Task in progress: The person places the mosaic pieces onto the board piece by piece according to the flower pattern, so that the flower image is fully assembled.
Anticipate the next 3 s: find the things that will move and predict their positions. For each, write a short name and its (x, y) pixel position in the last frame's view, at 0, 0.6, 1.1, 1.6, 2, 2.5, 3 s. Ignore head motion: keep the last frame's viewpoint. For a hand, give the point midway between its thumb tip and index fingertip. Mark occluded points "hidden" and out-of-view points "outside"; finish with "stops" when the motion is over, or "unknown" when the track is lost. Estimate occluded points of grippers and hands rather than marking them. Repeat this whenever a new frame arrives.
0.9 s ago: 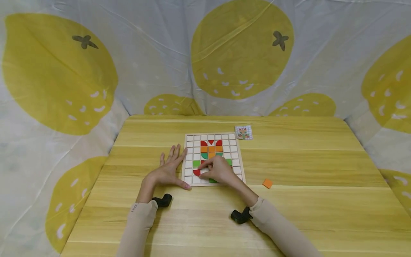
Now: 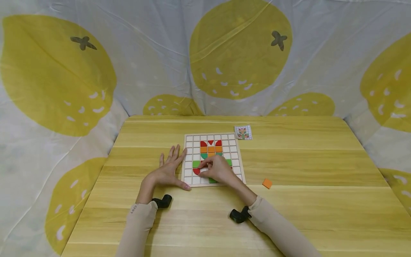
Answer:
orange square mosaic piece: (267, 183) (267, 183) (267, 183) (269, 178) (271, 180) (232, 172) (207, 171)
right hand: (194, 173) (235, 165) (259, 180) (264, 180) (268, 183) (228, 174) (204, 173)

